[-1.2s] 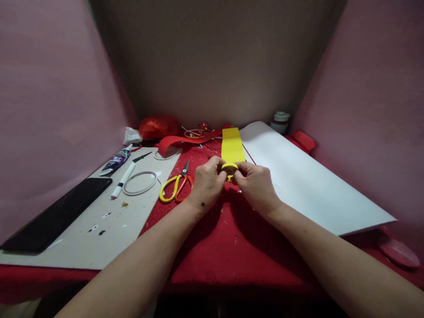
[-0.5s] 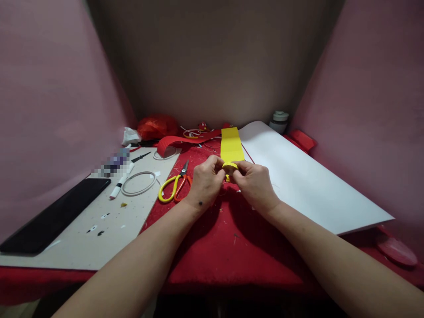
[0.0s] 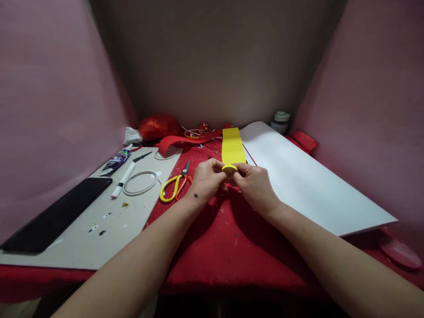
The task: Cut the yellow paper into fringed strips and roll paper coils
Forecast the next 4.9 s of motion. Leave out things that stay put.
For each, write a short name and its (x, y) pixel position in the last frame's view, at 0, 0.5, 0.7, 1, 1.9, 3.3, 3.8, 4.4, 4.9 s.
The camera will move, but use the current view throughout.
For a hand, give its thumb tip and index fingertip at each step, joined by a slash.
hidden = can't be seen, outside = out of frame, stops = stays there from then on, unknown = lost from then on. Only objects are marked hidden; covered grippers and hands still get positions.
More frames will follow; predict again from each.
right hand: (235, 173)/(226, 174) (235, 173)/(226, 175) (236, 173)/(226, 172) (235, 173)/(226, 173) (235, 172)/(226, 172) (238, 174)/(226, 165) stops

